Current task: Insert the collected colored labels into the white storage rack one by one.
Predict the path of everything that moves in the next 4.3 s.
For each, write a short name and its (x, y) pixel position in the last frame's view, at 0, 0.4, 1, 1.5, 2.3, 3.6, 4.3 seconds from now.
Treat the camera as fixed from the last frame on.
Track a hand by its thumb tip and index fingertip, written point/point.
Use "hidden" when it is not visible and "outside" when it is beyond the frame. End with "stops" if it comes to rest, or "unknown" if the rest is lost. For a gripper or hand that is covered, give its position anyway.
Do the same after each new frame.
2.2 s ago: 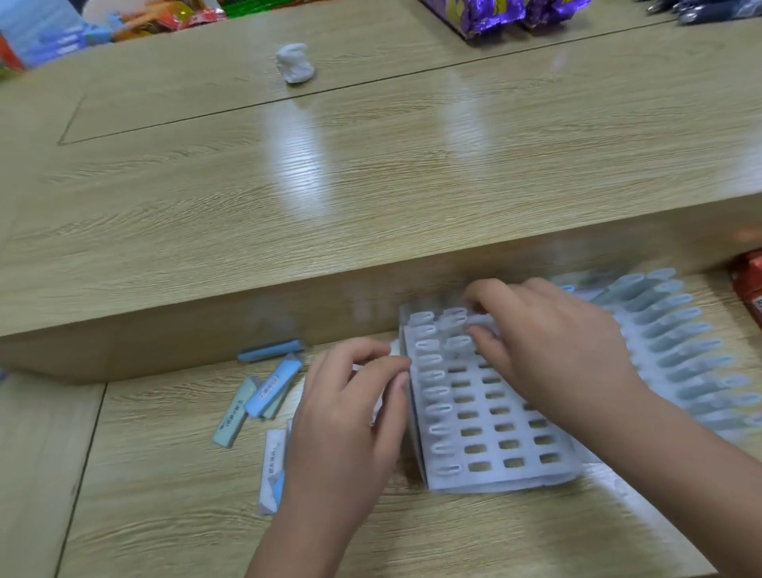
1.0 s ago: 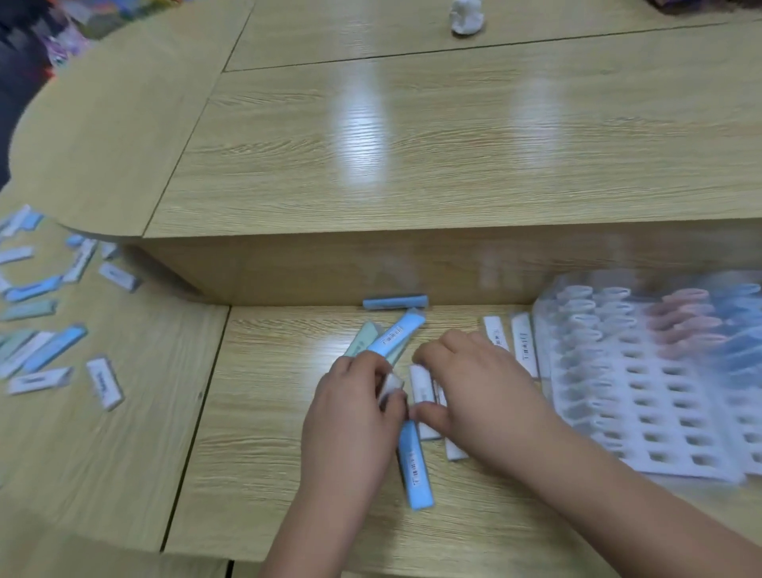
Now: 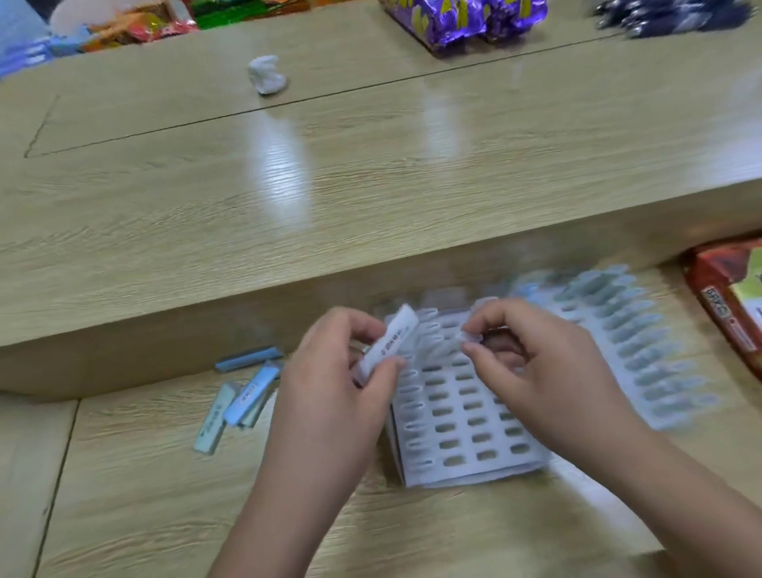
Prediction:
white label: (387, 343) (410, 351) (443, 362) (438, 363) (441, 370) stops
green label: (214, 418) (214, 418) (214, 418) (214, 418) (214, 415) (460, 312) (569, 314)
blue label: (251, 394) (251, 394) (251, 394) (251, 394) (245, 399) (620, 334) (562, 354)
left hand: (406, 352)/(392, 334) (400, 371)/(426, 332) (435, 372)/(435, 368) (432, 366)/(426, 366) (234, 420)/(211, 391) (452, 337)/(456, 316) (554, 334)/(564, 313)
right hand: (464, 348)/(468, 344) (463, 365)/(451, 355) (479, 354)/(460, 337) (479, 359)/(462, 347) (276, 379)/(235, 370) (649, 318)/(655, 293) (591, 376)/(575, 353)

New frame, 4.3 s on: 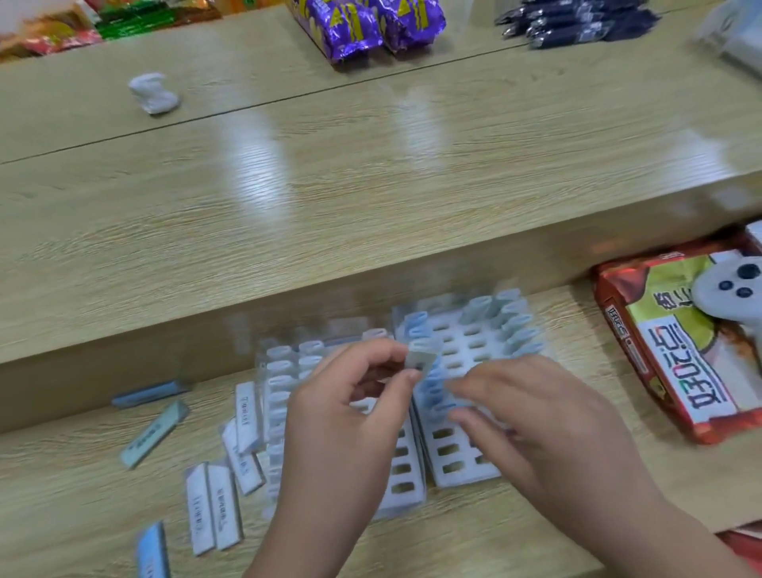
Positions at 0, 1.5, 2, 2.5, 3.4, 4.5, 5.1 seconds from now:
green label: (420, 356) (471, 313) hidden hidden hidden (484, 319) (484, 319)
green label: (154, 434) (154, 434) (165, 427) (101, 487) (262, 398) (408, 403) (408, 402)
blue label: (149, 393) (149, 393) (149, 393) (166, 417) (425, 364) (451, 417) (448, 417)
left hand: (416, 374)/(418, 355) (453, 361)/(435, 320) (139, 455)/(131, 432) (89, 500)/(62, 512) (257, 415)/(261, 406) (414, 416)/(427, 391) (414, 416)/(427, 395)
right hand: (454, 416)/(447, 389) (496, 319)/(488, 303) (154, 433)/(151, 404) (190, 424)/(180, 420) (450, 369)/(465, 303) (470, 430)/(460, 418) (473, 420)/(464, 401)

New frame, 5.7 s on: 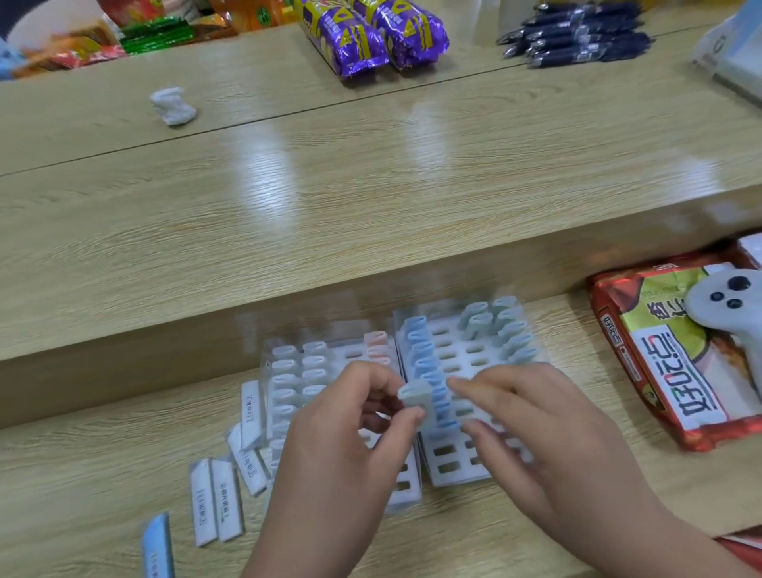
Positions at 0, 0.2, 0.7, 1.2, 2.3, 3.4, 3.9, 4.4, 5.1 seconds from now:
green label: (417, 399) (463, 373) (487, 328) (480, 332) hidden hidden hidden (482, 339) (482, 339)
blue label: (157, 548) (157, 548) (157, 548) (157, 548) (126, 507) (241, 418) (241, 417) (470, 407) (454, 434)
white label: (204, 502) (204, 502) (204, 502) (204, 502) (149, 475) (295, 420) (310, 409) hidden hidden
left hand: (425, 416)/(415, 399) (460, 388)/(463, 377) (454, 381)/(436, 353) (456, 389)/(442, 351) (138, 504)/(134, 484) (236, 407)/(231, 384) (226, 413)/(231, 383) (390, 405)/(407, 372) (371, 453)/(403, 415)
right hand: (472, 426)/(449, 382) (472, 386)/(457, 355) (497, 337)/(496, 324) (495, 328)/(503, 332) (148, 480)/(155, 433) (318, 418)/(308, 413) (353, 447)/(314, 408) (467, 418)/(467, 367) (471, 453)/(448, 422)

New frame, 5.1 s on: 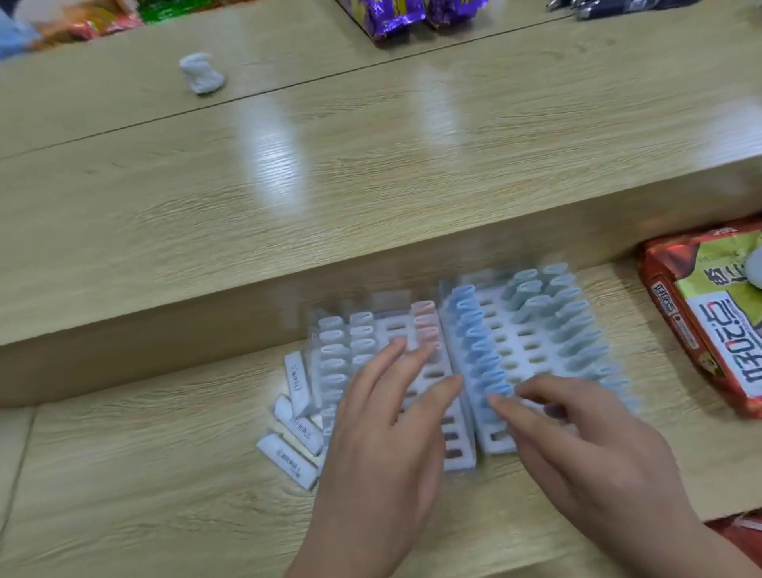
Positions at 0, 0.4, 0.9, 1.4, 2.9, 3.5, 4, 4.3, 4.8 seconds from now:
white label: (288, 460) (252, 482) (215, 505) (179, 508) stops
white label: (299, 425) (260, 444) (219, 464) (183, 465) stops
white label: (298, 383) (297, 374) (195, 397) (213, 415) (371, 352) (351, 416) (368, 419) stops
white label: (311, 377) (311, 377) (220, 402) (220, 400) (510, 373) (389, 396) (371, 402) (369, 407) (360, 404)
left hand: (427, 419)/(455, 381) (293, 416)/(297, 375) (221, 462)/(224, 398) (183, 434)/(198, 399) (384, 372)/(382, 354) (357, 435)/(362, 413) (362, 429)/(371, 408) (366, 431)/(372, 400) (356, 427)/(324, 391)
right hand: (523, 419)/(498, 389) (269, 519)/(237, 447) (229, 480)/(249, 410) (209, 420)/(207, 369) (494, 392)/(485, 382) (381, 403)/(369, 388) (402, 413)/(371, 394) (385, 401)/(359, 402) (353, 399)/(372, 390)

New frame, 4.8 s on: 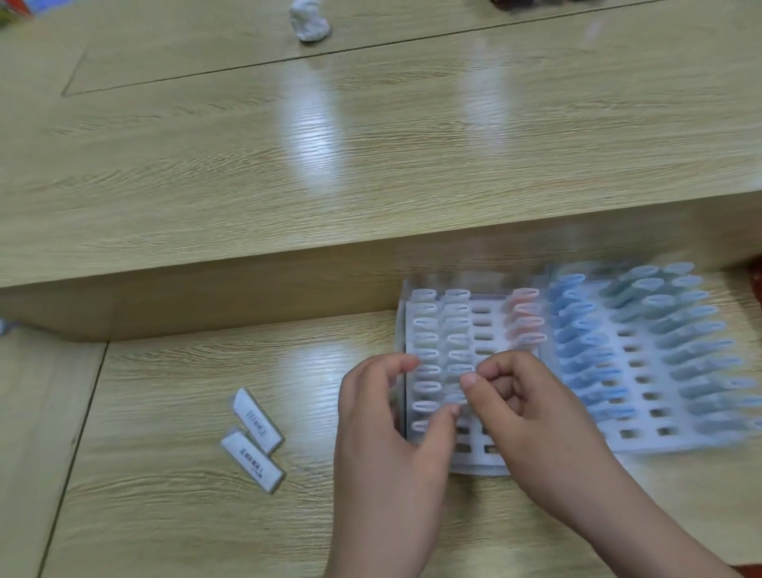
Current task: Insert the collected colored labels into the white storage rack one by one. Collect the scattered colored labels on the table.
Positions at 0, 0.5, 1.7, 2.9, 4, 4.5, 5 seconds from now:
white label: (252, 461) (252, 461) (359, 415) (461, 446) hidden hidden hidden
white label: (257, 420) (257, 420) (489, 386) (462, 421) hidden hidden hidden
left hand: (457, 407)/(434, 365) (266, 436)/(266, 416) (346, 417)/(338, 381) (448, 451)/(453, 436) outside/(307, 555) unknown
right hand: (461, 378)/(473, 372) (303, 430)/(308, 403) (484, 366)/(490, 343) (504, 448)/(466, 411) (468, 568)/(457, 556) unknown

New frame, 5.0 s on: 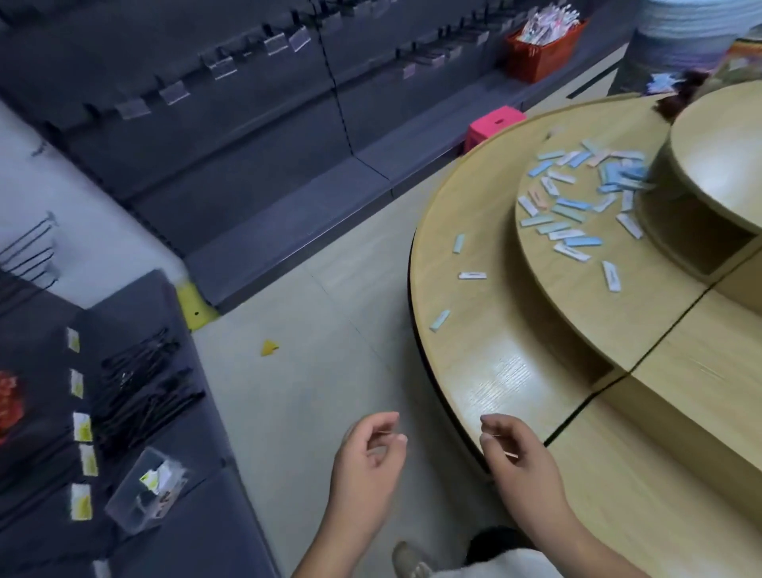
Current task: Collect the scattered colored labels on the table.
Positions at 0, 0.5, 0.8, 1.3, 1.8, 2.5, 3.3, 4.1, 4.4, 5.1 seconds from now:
green label: (458, 243) (458, 243) (458, 243) (458, 243) (457, 251) (489, 233) (537, 205) (549, 211) (560, 213) hidden
green label: (439, 319) (439, 319) (439, 319) (439, 319) (447, 307) (474, 285) (525, 238) (561, 239) (575, 240) (584, 246)
white label: (473, 275) (473, 275) (473, 275) (473, 275) (473, 275) (478, 280) (534, 231) (576, 232) (586, 230) (598, 235)
white label: (527, 205) (527, 205) (527, 205) (527, 205) (527, 205) (527, 205) (527, 205) (535, 213) (552, 214) (570, 212)
white label: (549, 186) (549, 186) (549, 186) (549, 186) (549, 186) (549, 186) (549, 186) (558, 195) (575, 196) hidden
blue label: (573, 204) (573, 204) (573, 204) (573, 204) (573, 204) (573, 204) (573, 204) (576, 205) (592, 211) (600, 211)
green label: (569, 213) (569, 213) (569, 213) (569, 213) (569, 213) (569, 213) (569, 213) (570, 216) (583, 217) (590, 217)
green label: (536, 220) (536, 220) (536, 220) (536, 220) (536, 220) (536, 220) (536, 220) (534, 233) (552, 230) (559, 228)
white label: (567, 234) (567, 234) (567, 234) (567, 234) (567, 234) (567, 234) (567, 234) (586, 229) (593, 227) hidden
blue label: (583, 241) (583, 241) (583, 241) (583, 241) (583, 241) (583, 241) (583, 241) (593, 237) (606, 235) (611, 230)
white label: (611, 275) (611, 275) (611, 275) (611, 275) (611, 275) (611, 275) (611, 275) (607, 258) stops
left hand: (400, 439)/(401, 422) (375, 266)/(377, 251) (411, 210)/(416, 193) (452, 221)/(472, 222) (449, 247)/(460, 247) (485, 235)/(491, 237) (528, 202)/(546, 200) (539, 218)/(570, 209) (554, 219)/(583, 210) (571, 215)/(586, 208)
right hand: (482, 439)/(479, 428) (438, 300)/(439, 294) (453, 262)/(458, 260) (452, 295)/(464, 310) (449, 299)/(453, 305) (471, 279)/(478, 280) (532, 224)/(532, 232) (557, 215)/(598, 235) (576, 218)/(608, 231) (584, 230)/(608, 237)

